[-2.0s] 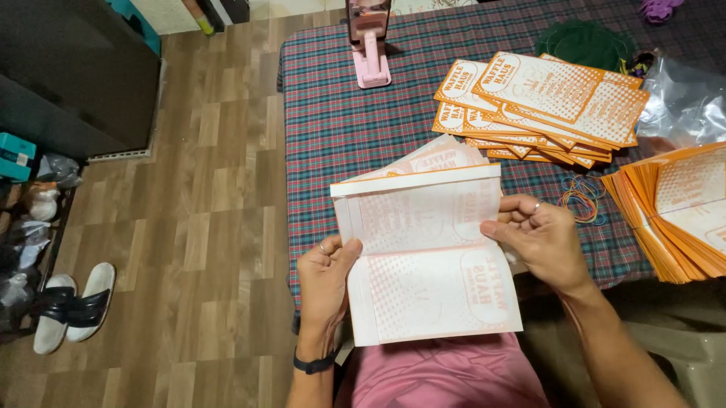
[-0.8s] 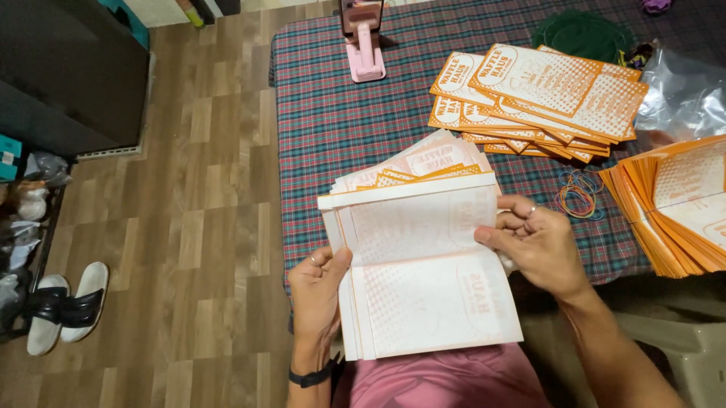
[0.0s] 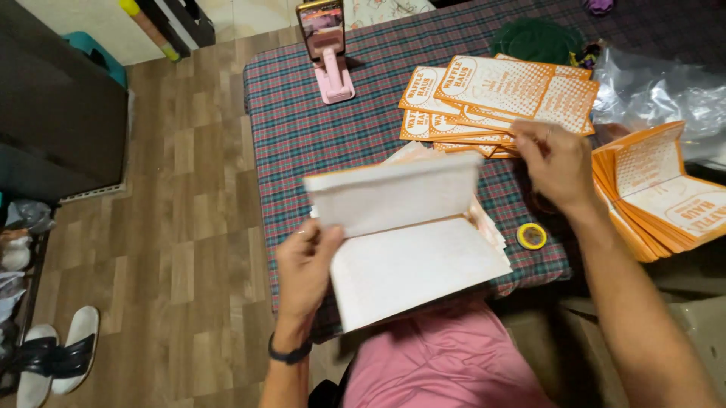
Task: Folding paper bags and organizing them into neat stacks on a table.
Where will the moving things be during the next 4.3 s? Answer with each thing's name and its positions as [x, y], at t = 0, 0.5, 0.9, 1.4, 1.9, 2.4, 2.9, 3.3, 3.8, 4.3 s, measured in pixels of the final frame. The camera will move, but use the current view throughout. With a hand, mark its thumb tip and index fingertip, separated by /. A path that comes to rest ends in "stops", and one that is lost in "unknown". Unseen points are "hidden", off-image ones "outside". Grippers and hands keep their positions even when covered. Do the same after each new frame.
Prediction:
orange and white folded paper bag: [406, 236] [411, 234] [440, 262] [440, 262] hidden hidden hidden hidden hidden hidden
orange and white folded paper bag: [495, 86] [492, 90] [418, 172] [478, 159] [441, 217] [440, 233] [420, 257] [228, 279] [401, 281] [342, 293]
left hand: [339, 231]/[340, 236] [350, 241]/[374, 227] [467, 212]/[438, 157] [451, 235]/[424, 180] [424, 242]/[443, 203] [374, 226]/[379, 216] [355, 243]/[365, 226] [176, 290]/[188, 285] [345, 268]/[352, 257] [303, 273]/[312, 265]
right hand: [522, 137]/[518, 126] [535, 120]/[534, 129] [464, 168]/[459, 164] [436, 222]/[428, 212] [439, 243]/[429, 241] [490, 204]/[497, 170] [484, 211]/[487, 184] [476, 235]/[467, 227] [450, 246]/[462, 235] [475, 223]/[470, 207]

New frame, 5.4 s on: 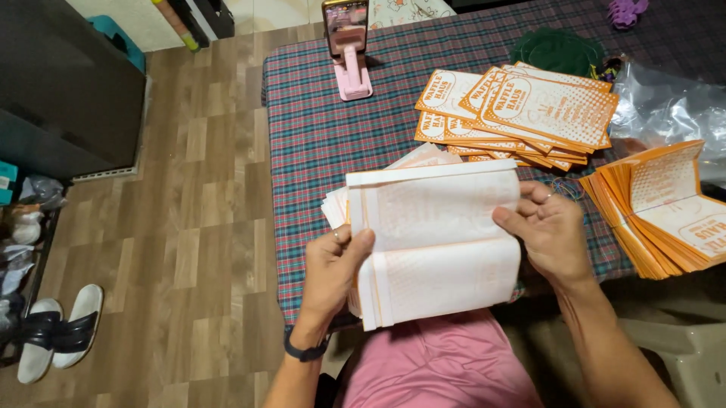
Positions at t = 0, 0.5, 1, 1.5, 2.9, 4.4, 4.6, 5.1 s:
orange and white folded paper bag: [433, 243] [241, 244] [432, 225] [422, 233] hidden hidden hidden hidden
orange and white folded paper bag: [552, 108] [552, 108] [552, 108] [541, 120] [442, 227] [274, 264] [368, 273] [409, 267]
orange and white folded paper bag: hidden hidden hidden hidden hidden [421, 239] [455, 243] hidden
left hand: [369, 235]/[374, 242] [194, 256]/[200, 254] [356, 215]/[391, 207] [358, 206]/[390, 196] [370, 201]/[375, 193] [219, 265]/[223, 270] [307, 258]/[306, 269] [341, 253]/[345, 253]
right hand: [493, 210]/[499, 190] [475, 230]/[469, 217] [554, 143]/[549, 129] [583, 145]/[567, 133] [558, 153]/[537, 144] [463, 243]/[455, 233] [474, 227]/[458, 214] [471, 238]/[475, 213]

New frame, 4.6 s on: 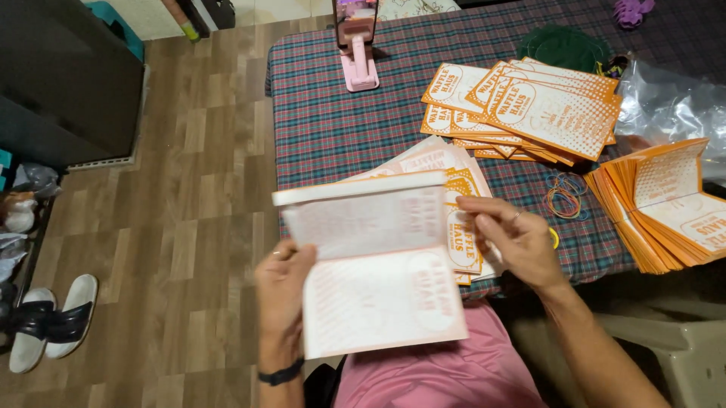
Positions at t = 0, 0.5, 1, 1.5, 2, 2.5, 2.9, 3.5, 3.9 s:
orange and white folded paper bag: [374, 263] [416, 257] [248, 261] [404, 262] [317, 258] [337, 275] [411, 268] [249, 247] [413, 231]
orange and white folded paper bag: hidden hidden hidden hidden [462, 236] [436, 230] hidden hidden hidden
left hand: [313, 247]/[312, 258] [347, 243]/[351, 243] [191, 268]/[200, 276] [342, 250]/[345, 248] [268, 258]/[272, 261] [279, 265]/[279, 278] [345, 258]/[349, 255] [201, 260]/[204, 271] [345, 215]/[348, 212]
right hand: [480, 220]/[464, 207] [476, 231]/[480, 206] [473, 225]/[460, 224] [461, 232]/[469, 220] [508, 199]/[508, 186] [467, 231]/[455, 221] [471, 241]/[475, 219] [500, 216]/[496, 207] [511, 195]/[497, 195]

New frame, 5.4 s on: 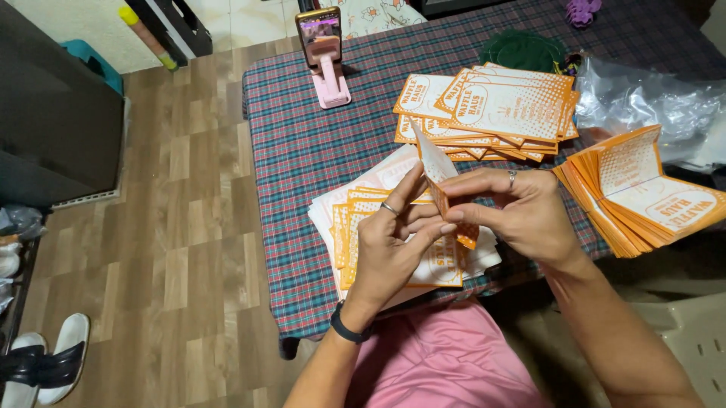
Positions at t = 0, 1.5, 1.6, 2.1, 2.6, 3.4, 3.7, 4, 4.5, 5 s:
orange and white folded paper bag: [442, 187] [445, 234] [443, 236] [341, 262] [248, 283] [368, 272] [218, 269] [256, 265] [413, 235] [404, 241]
orange and white folded paper bag: hidden hidden hidden [433, 239] [406, 242] hidden hidden hidden hidden hidden
left hand: [446, 228]/[416, 170] [384, 230]/[391, 221] [372, 227]/[383, 217] [308, 245]/[316, 240] [194, 285]/[204, 286] [312, 265]/[320, 264] [169, 290]/[181, 288] [196, 276]/[203, 269] [357, 225]/[378, 214] [355, 230]/[374, 227]
right hand: [446, 212]/[446, 192] [492, 200]/[504, 185] [490, 203]/[500, 190] [475, 203]/[480, 193] [447, 240]/[432, 230] [457, 229]/[457, 215] [464, 230]/[457, 214] [455, 225]/[436, 229] [527, 149]/[524, 132] [548, 139]/[541, 146]

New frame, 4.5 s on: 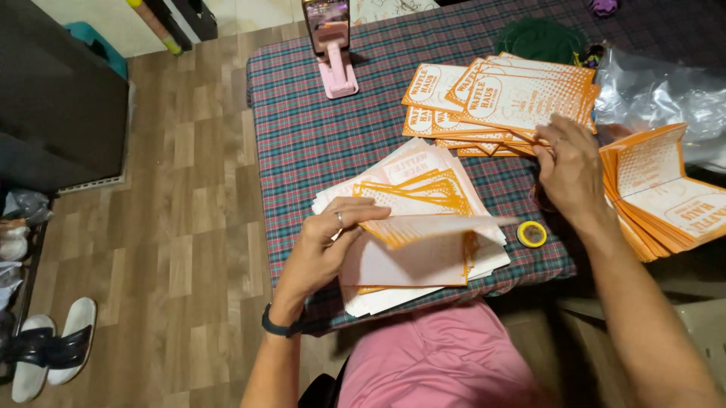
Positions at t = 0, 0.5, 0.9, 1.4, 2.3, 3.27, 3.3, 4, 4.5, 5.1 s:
orange and white folded paper bag: [420, 236] [409, 240] [437, 252] [437, 252] hidden hidden hidden hidden hidden hidden
orange and white folded paper bag: [522, 104] [524, 104] [459, 139] [455, 202] [440, 214] [409, 239] [406, 240] [355, 269] [393, 262] [311, 271]
left hand: [361, 224]/[384, 213] [360, 227]/[380, 225] [452, 214]/[440, 161] [456, 213]/[433, 158] [372, 191]/[371, 220] [341, 229]/[347, 227] [337, 229]/[343, 230] [294, 265]/[293, 258] [328, 260]/[331, 259] [249, 278]/[249, 289]
right hand: [540, 147]/[539, 128] [564, 136]/[556, 143] [504, 132]/[506, 119] [449, 202]/[452, 181] [544, 203]/[554, 119] [474, 206]/[474, 175] [473, 206]/[470, 174] [460, 228]/[444, 214] [463, 231]/[467, 202] [459, 226]/[442, 220]

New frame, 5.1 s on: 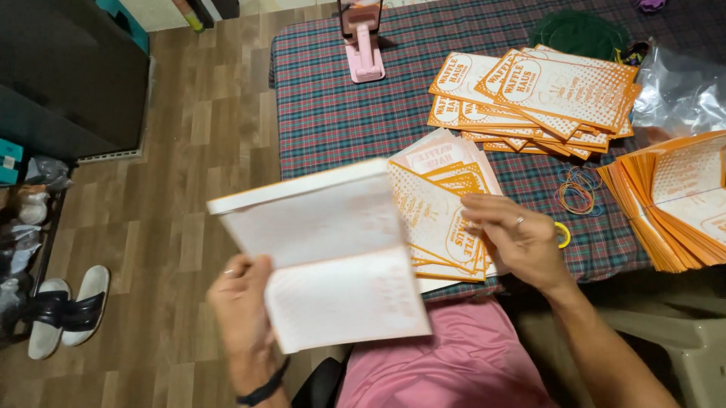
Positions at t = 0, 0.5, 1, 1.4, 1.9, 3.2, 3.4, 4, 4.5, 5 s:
orange and white folded paper bag: [329, 256] [412, 258] [239, 237] [441, 225] [435, 227] [455, 244] [455, 244] hidden hidden hidden
orange and white folded paper bag: hidden hidden [566, 90] [566, 90] [559, 98] [492, 188] [491, 192] [503, 179] [469, 216] [445, 232]
left hand: [267, 258]/[266, 270] [344, 249]/[348, 250] [190, 266]/[191, 271] [379, 204]/[387, 195] [416, 223]/[400, 218] [484, 193]/[458, 133] [487, 205]/[467, 145] [437, 166]/[410, 204] [403, 197]/[410, 184] [371, 213]/[382, 199]
right hand: [482, 222]/[466, 215] [479, 234]/[486, 207] [480, 231]/[471, 222] [545, 156]/[544, 147] [599, 138]/[591, 144] [502, 220]/[497, 188] [511, 218]/[498, 193] [577, 201]/[698, 117] [526, 203]/[548, 182] [513, 205]/[512, 179]

